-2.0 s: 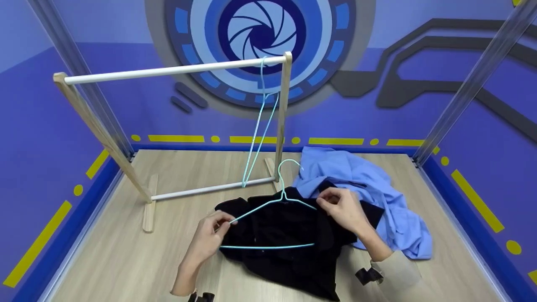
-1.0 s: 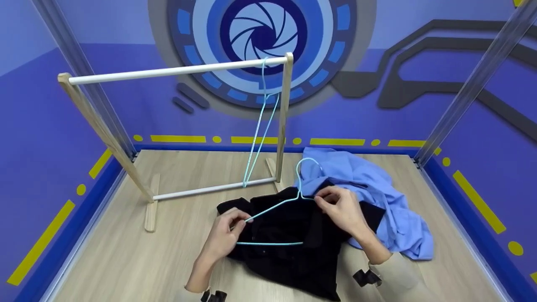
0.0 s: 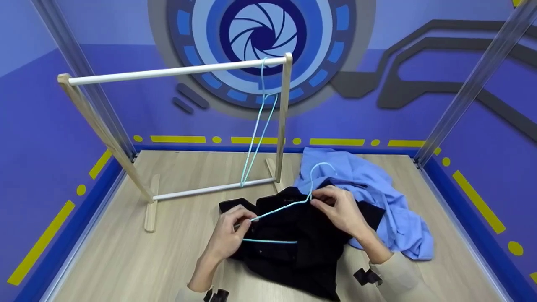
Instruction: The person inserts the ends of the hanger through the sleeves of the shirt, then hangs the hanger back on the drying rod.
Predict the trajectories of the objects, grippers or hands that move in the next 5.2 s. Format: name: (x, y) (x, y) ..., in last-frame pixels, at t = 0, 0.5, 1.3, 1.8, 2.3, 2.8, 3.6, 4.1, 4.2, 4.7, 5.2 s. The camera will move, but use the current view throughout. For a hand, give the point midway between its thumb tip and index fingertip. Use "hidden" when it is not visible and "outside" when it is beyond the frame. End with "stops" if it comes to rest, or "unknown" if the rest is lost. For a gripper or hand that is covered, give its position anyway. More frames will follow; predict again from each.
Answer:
light turquoise wire hanger: (308, 200) (310, 203) (320, 193) (323, 191) (324, 190) (325, 193) (324, 196) (322, 197) (322, 198) (319, 199) (317, 199)
left hand: (258, 223) (256, 220) (243, 209) (260, 219) (256, 224) (248, 216) (236, 205) (233, 199) (234, 198) (240, 199) (254, 206)
right hand: (313, 202) (315, 206) (325, 199) (327, 196) (328, 195) (330, 195) (330, 198) (327, 200) (327, 201) stops

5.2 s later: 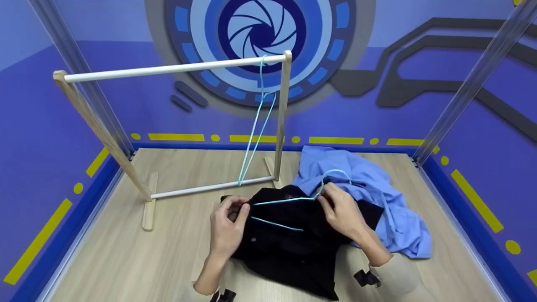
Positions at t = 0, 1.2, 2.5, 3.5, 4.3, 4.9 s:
light turquoise wire hanger: (316, 198) (307, 193) (307, 191) (309, 195) (306, 194) (298, 191)
left hand: (253, 205) (290, 217) (292, 215) (259, 202) (256, 211) (250, 210)
right hand: (322, 201) (313, 196) (312, 193) (314, 198) (315, 194) (318, 194)

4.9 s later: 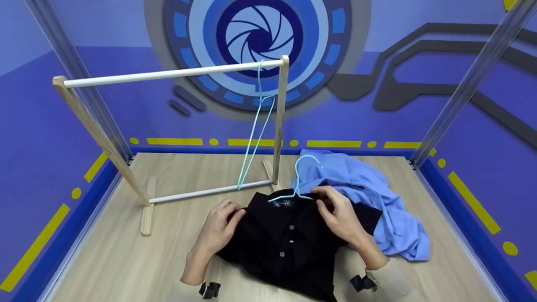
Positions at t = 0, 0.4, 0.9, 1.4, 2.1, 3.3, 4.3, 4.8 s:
light turquoise wire hanger: (296, 195) (289, 195) (279, 193) (267, 189) (256, 185) (230, 175) (217, 172) (212, 173)
black button-up shirt: (288, 239) (287, 239) (284, 238) (281, 236) (279, 233) (269, 228) (264, 224) (263, 224)
left hand: (248, 213) (245, 215) (237, 216) (228, 217) (219, 217) (199, 216) (187, 217) (183, 218)
right hand: (317, 198) (317, 201) (324, 204) (334, 201) (333, 211) (317, 217) (336, 216) (332, 218)

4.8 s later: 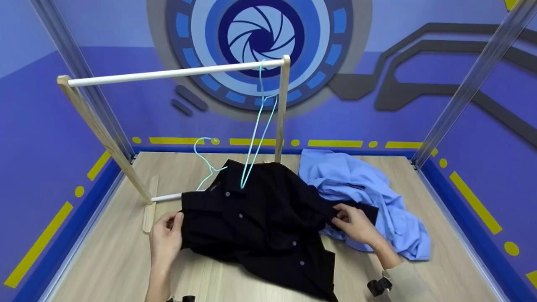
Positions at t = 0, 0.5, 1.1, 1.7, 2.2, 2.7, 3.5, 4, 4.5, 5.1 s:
light turquoise wire hanger: (213, 172) (207, 170) (191, 162) (183, 157) (181, 153) (179, 148) (183, 138) (186, 132) (188, 124) (190, 117)
black button-up shirt: (263, 223) (261, 221) (253, 215) (248, 212) (243, 210) (237, 208) (234, 204) (235, 200) (234, 194) (233, 189)
left hand: (185, 217) (180, 217) (172, 215) (169, 213) (168, 212) (167, 211) (172, 202) (174, 197) (176, 189) (175, 185)
right hand: (333, 217) (329, 214) (326, 215) (322, 230) (312, 238) (300, 252) (291, 260) (286, 256) (281, 252) (277, 247)

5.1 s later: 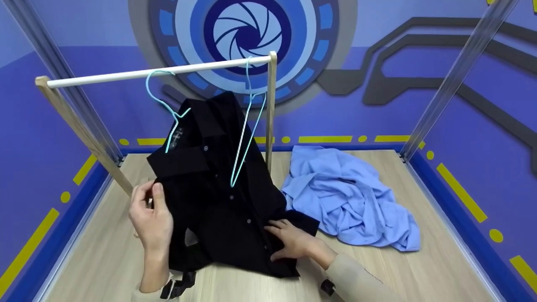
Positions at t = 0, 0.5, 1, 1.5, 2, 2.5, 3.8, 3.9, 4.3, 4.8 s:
light turquoise wire hanger: (177, 117) (175, 112) (176, 111) (177, 112) (170, 113) stops
black button-up shirt: (224, 189) (221, 185) (220, 185) (217, 185) (212, 185) (208, 184) (198, 184) stops
left hand: (164, 186) (161, 182) (163, 175) (161, 173) (149, 174) (142, 175) (162, 188) (169, 188) (211, 197) (231, 206)
right hand: (270, 245) (268, 241) (266, 240) (263, 239) (261, 237) (257, 235) unknown

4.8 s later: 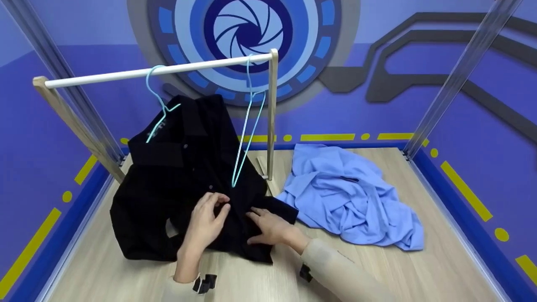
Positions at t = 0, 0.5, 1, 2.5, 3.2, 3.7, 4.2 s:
left hand: (233, 205) (244, 211) (260, 217) (276, 223) (284, 226) (288, 227) (294, 225)
right hand: (250, 228) (260, 222) (286, 206) (334, 203) (332, 209) (332, 216) (333, 221)

